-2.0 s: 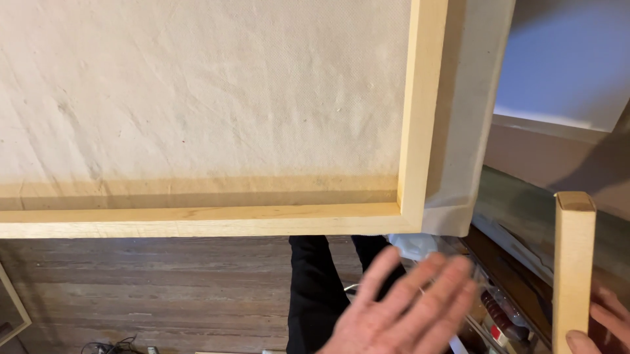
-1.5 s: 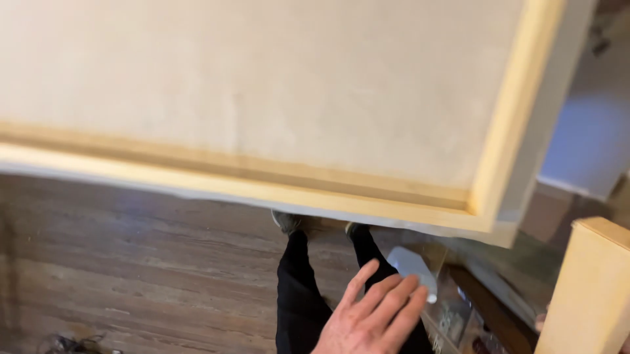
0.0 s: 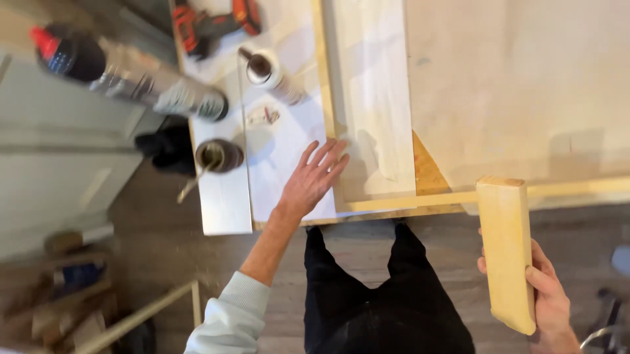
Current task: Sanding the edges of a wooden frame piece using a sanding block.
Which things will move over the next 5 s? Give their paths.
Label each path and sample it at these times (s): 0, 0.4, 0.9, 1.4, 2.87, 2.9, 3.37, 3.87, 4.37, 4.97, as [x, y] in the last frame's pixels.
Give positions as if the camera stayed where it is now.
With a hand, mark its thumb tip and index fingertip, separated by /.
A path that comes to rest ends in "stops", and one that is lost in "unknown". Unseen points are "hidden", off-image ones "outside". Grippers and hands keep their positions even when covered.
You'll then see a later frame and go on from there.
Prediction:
sanding block: [506, 254] [448, 285] [397, 247] [401, 237] [388, 300] [388, 300] [388, 224] [388, 218] stops
large wooden frame: [433, 200] [433, 200] [357, 171] [346, 167] [343, 160] [343, 160] [354, 158] [352, 156] stops
left hand: [330, 175]/[348, 155] [336, 166]/[341, 167] [338, 177]/[367, 162] [407, 194]/[408, 183] [228, 208]/[211, 187] [239, 211]/[226, 192] [392, 145]/[398, 125] unknown
right hand: [530, 268]/[506, 234] [455, 301]/[461, 269] [380, 263]/[401, 249] [372, 250]/[395, 243] [372, 305]/[395, 300] [372, 302]/[394, 297] [367, 241]/[388, 230] [361, 230]/[379, 222] [363, 223]/[378, 217] [361, 223]/[375, 217]

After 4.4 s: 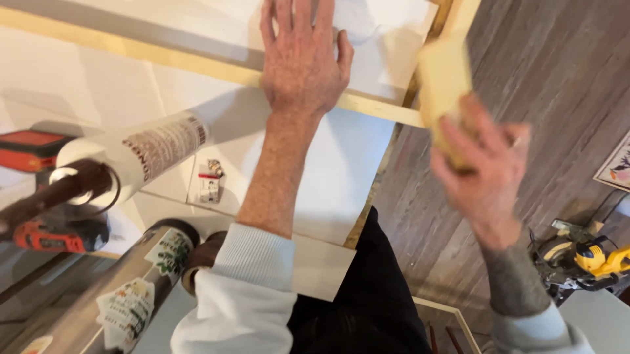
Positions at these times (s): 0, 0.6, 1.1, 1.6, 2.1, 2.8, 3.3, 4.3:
sanding block: [449, 106] [450, 105] [403, 119] [427, 77] [452, 101] [440, 79] [442, 109] [445, 83]
right hand: [423, 144]/[433, 121] [421, 147]/[429, 125] [417, 150]/[422, 125] [417, 142]/[425, 117] [429, 144]/[435, 122] [420, 142]/[424, 119] [426, 148]/[431, 126] [415, 140]/[423, 113]

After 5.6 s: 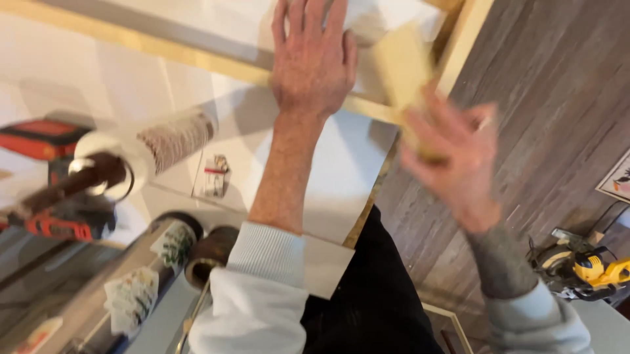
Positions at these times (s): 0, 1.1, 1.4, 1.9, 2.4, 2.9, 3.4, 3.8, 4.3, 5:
sanding block: [411, 93] [468, 109] [464, 108] [414, 124] [425, 91] [462, 107] [416, 133] [459, 107] [402, 134] [444, 113]
right hand: [419, 145]/[426, 126] [433, 149]/[440, 126] [427, 145]/[435, 121] [419, 148]/[430, 125] [427, 152]/[431, 128] [443, 154]/[442, 133] [438, 158]/[436, 141] [445, 155]/[446, 138] [429, 162]/[428, 142] [429, 149]/[436, 128]

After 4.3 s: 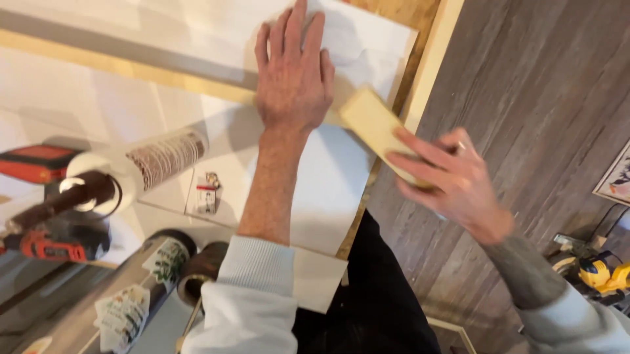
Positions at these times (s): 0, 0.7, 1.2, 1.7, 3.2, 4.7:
sanding block: [386, 140] [423, 118] [392, 119] [417, 96] [439, 118] [409, 129]
left hand: [330, 52]/[321, 11] [328, 48]/[316, 5] [329, 51]/[318, 8] [328, 51]/[317, 8] [329, 47]/[321, 4] [323, 130]/[312, 86]
right hand: [413, 165]/[410, 147] [412, 153]/[417, 133] [403, 151]/[410, 128] [407, 145]/[415, 124] [423, 155]/[424, 134] [414, 155]/[415, 135]

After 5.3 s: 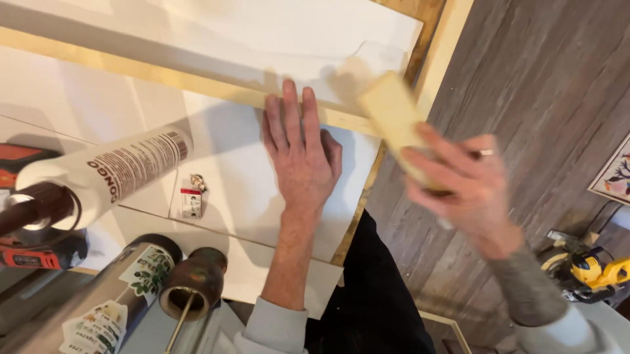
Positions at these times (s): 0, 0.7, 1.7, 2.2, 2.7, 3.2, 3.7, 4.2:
sanding block: [404, 135] [444, 105] [413, 104] [441, 120] [386, 141] [547, 187] [487, 212] [496, 215]
large wooden frame: [317, 113] [318, 110] [317, 111] [315, 113] [307, 116] [314, 114] [324, 124] [316, 120]
left hand: [324, 130]/[309, 88] [321, 133]/[306, 91] [321, 135]/[307, 93] [321, 133]/[304, 91] [322, 135]/[307, 94] [325, 133]/[304, 96] [338, 145]/[319, 114] [445, 198]/[460, 168]
right hand: [414, 157]/[418, 139] [417, 155]/[419, 133] [409, 156]/[415, 135] [417, 161]/[424, 139] [408, 171]/[411, 149] [506, 218]/[521, 189] [501, 215]/[490, 194] [513, 222]/[492, 197]

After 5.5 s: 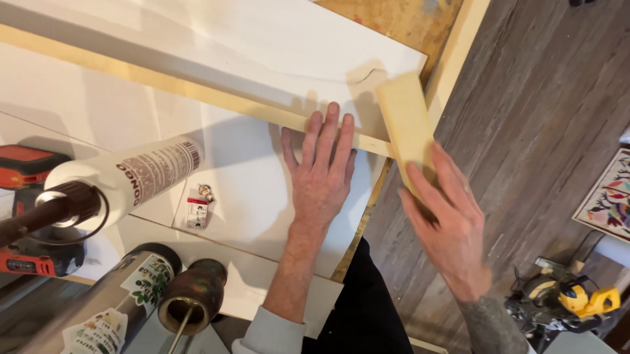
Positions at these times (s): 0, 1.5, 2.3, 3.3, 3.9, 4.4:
sanding block: [413, 143] [407, 156] [548, 215] [445, 148] [443, 136] [438, 155]
large wooden frame: [315, 127] [316, 128] [330, 131] [332, 127] [331, 128] [324, 130]
right hand: [411, 187]/[416, 162] [416, 188]/[421, 168] [527, 242]/[537, 184] [424, 187]/[436, 153] [419, 179]/[425, 147] [421, 179]/[427, 147]

